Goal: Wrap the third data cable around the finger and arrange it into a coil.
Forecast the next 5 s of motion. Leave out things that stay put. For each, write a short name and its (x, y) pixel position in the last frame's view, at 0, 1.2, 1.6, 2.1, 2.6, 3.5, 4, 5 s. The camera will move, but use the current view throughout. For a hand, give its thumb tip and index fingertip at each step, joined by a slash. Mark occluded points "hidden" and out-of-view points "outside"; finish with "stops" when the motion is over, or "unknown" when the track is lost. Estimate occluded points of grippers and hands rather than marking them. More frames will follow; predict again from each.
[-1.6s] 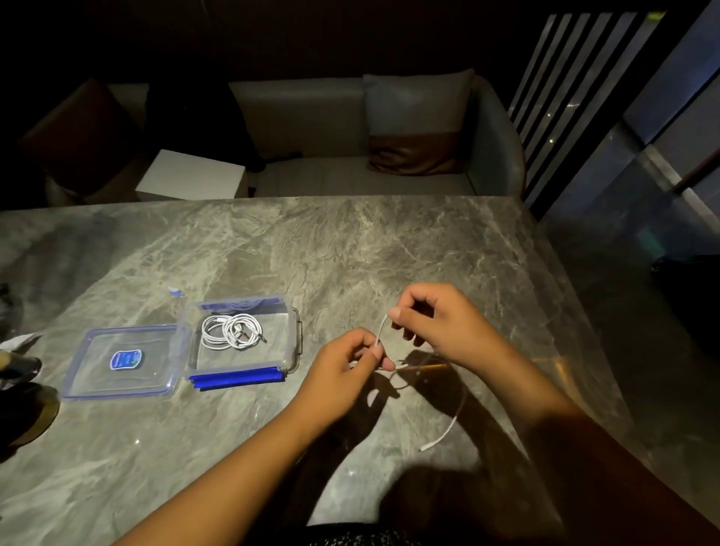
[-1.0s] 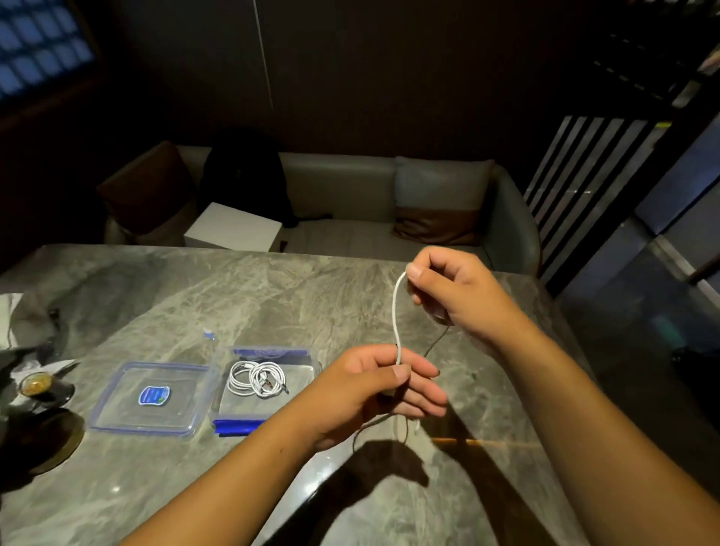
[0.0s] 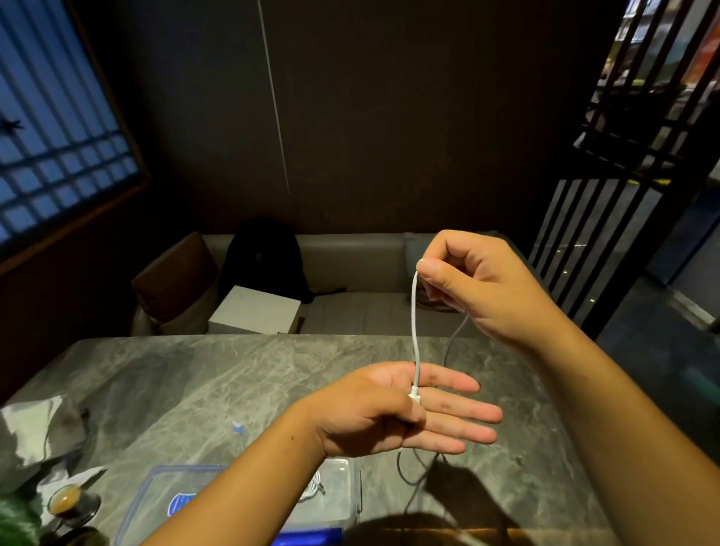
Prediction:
white USB data cable: (416, 358) (392, 361) (399, 417) (429, 411) (453, 400) (443, 408) (410, 381) (428, 417)
left hand: (422, 416)/(476, 391) (411, 377)/(452, 342) (404, 386)/(439, 351) (398, 401)/(436, 373) (442, 444)/(487, 413) (461, 420)/(501, 396) (429, 386)/(457, 357) (437, 432)/(462, 422)
right hand: (416, 262)/(421, 282) (391, 405)/(389, 425) (406, 442)/(404, 469) (481, 405)/(481, 414) (457, 363)/(469, 356) (415, 366)/(426, 380) (409, 430)/(408, 442) (442, 407)/(462, 407)

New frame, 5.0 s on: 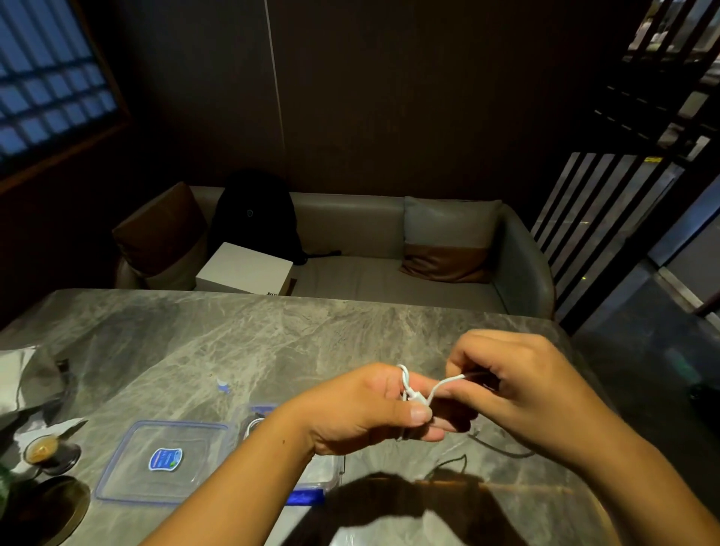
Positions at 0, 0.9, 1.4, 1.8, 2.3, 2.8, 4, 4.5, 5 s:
white USB data cable: (421, 396) (443, 387) (450, 387) (414, 368) (386, 367) (396, 376) (445, 423) (428, 397) (363, 359)
left hand: (430, 411)/(457, 401) (452, 395)/(482, 392) (472, 406)/(520, 387) (439, 378)/(480, 349) (403, 379)/(429, 341) (414, 393)/(439, 358) (456, 448)/(492, 421) (449, 422)/(502, 392) (384, 370)/(418, 336)
right hand: (439, 388)/(460, 389) (455, 358)/(470, 361) (440, 338)/(450, 338) unknown

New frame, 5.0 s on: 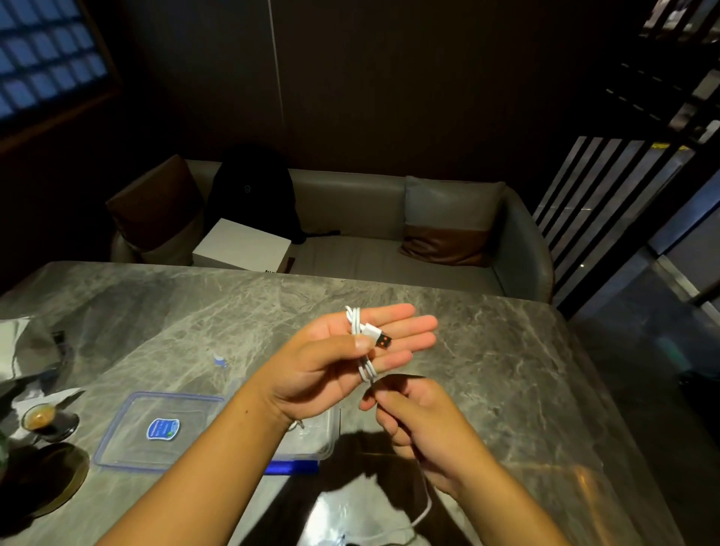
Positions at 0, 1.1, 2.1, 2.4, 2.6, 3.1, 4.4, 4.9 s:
white USB data cable: (360, 333) (394, 387) (396, 356) (381, 347) (371, 341) (389, 380) (396, 400) (401, 407)
left hand: (381, 343)/(416, 311) (410, 420)/(449, 385) (417, 369)/(459, 336) (403, 358)/(436, 324) (388, 350)/(416, 319) (404, 394)/(435, 375) (406, 336)/(468, 392) (422, 353)/(467, 398)
right hand: (374, 395)/(362, 409) (402, 343)/(399, 364) unknown

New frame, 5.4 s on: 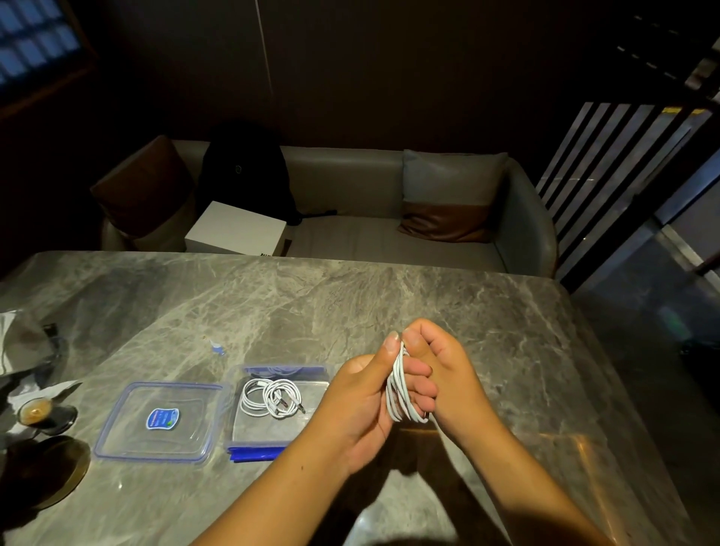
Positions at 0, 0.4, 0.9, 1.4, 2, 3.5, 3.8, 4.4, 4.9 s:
white USB data cable: (401, 390) (400, 405) (403, 407) (414, 400) (416, 382) (386, 366) (374, 372) (369, 378) (354, 384)
left hand: (401, 337)/(430, 374) (401, 341)/(410, 378) (392, 348)/(411, 380) (402, 362)/(416, 378) (393, 367)/(400, 372) (362, 358)/(372, 346) (354, 355)/(361, 334) (375, 380)/(364, 364) (336, 385)/(346, 373)
right hand: (404, 330)/(406, 356) (399, 338)/(401, 361) (395, 342)/(399, 363) (396, 341)/(406, 363) (405, 334)/(410, 336) (403, 339)/(403, 338) (390, 349)/(398, 352) (387, 365)/(371, 359) (373, 370)/(358, 375)

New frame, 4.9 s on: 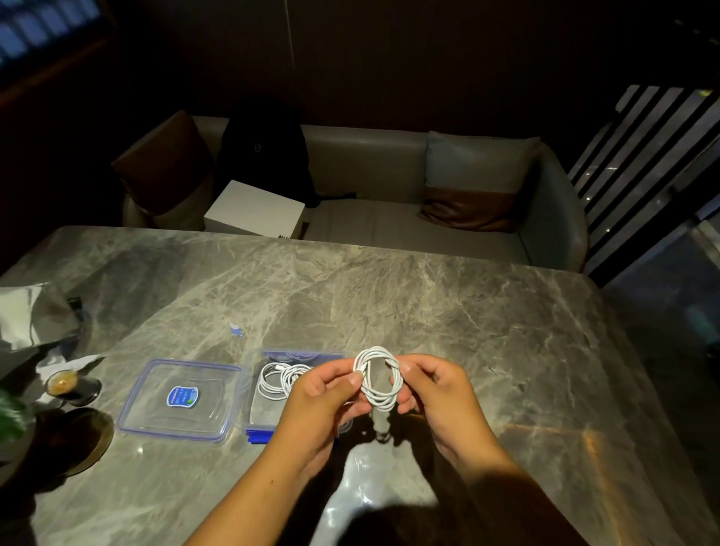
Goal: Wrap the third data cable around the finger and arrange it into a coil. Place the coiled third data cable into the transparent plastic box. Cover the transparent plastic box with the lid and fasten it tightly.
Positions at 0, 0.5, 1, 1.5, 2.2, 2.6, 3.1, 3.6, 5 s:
white USB data cable: (378, 377) (326, 394) (319, 391) stops
left hand: (360, 377)/(369, 365) (303, 401)/(307, 393) (291, 395)/(288, 386) (299, 397)/(290, 396) (306, 392)/(291, 391) (305, 388)/(297, 387) (296, 393)/(289, 376) (287, 405)/(288, 376) (146, 401)/(155, 382)
right hand: (398, 364)/(383, 369) (339, 381)/(331, 385) (329, 376)/(327, 376) (327, 376)/(322, 377) (331, 372)/(330, 375) (319, 378)/(330, 369) (303, 383)/(328, 357) (321, 406)/(339, 372) (183, 427)/(211, 401)

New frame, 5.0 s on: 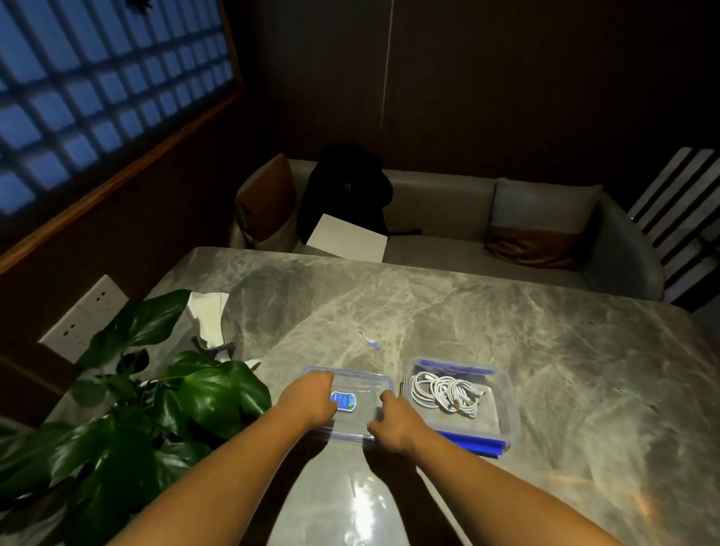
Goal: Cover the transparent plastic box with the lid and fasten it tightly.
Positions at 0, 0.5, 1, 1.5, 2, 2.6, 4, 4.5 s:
clear plastic lid with blue rim and label: (343, 402) (341, 401) (339, 395) (365, 368) (434, 381) (459, 395) (461, 390) (482, 401)
clear plastic box with blue latches: (459, 405) (459, 405) (459, 405) (459, 405) (459, 405) (459, 405) (470, 398) (490, 407)
left hand: (331, 398)/(328, 383) (322, 403)/(306, 383) (331, 391)/(298, 367) (351, 361)/(314, 348) (412, 371)/(387, 354) (426, 379)/(418, 367) (431, 390)/(413, 399) (483, 436)/(476, 450)
right hand: (370, 423)/(381, 403) (364, 419)/(376, 398) (346, 397)/(384, 384) (388, 367)/(418, 363) (463, 381)/(490, 377) (501, 394)/(514, 388) (505, 396)/(511, 412) (503, 403)/(515, 420)

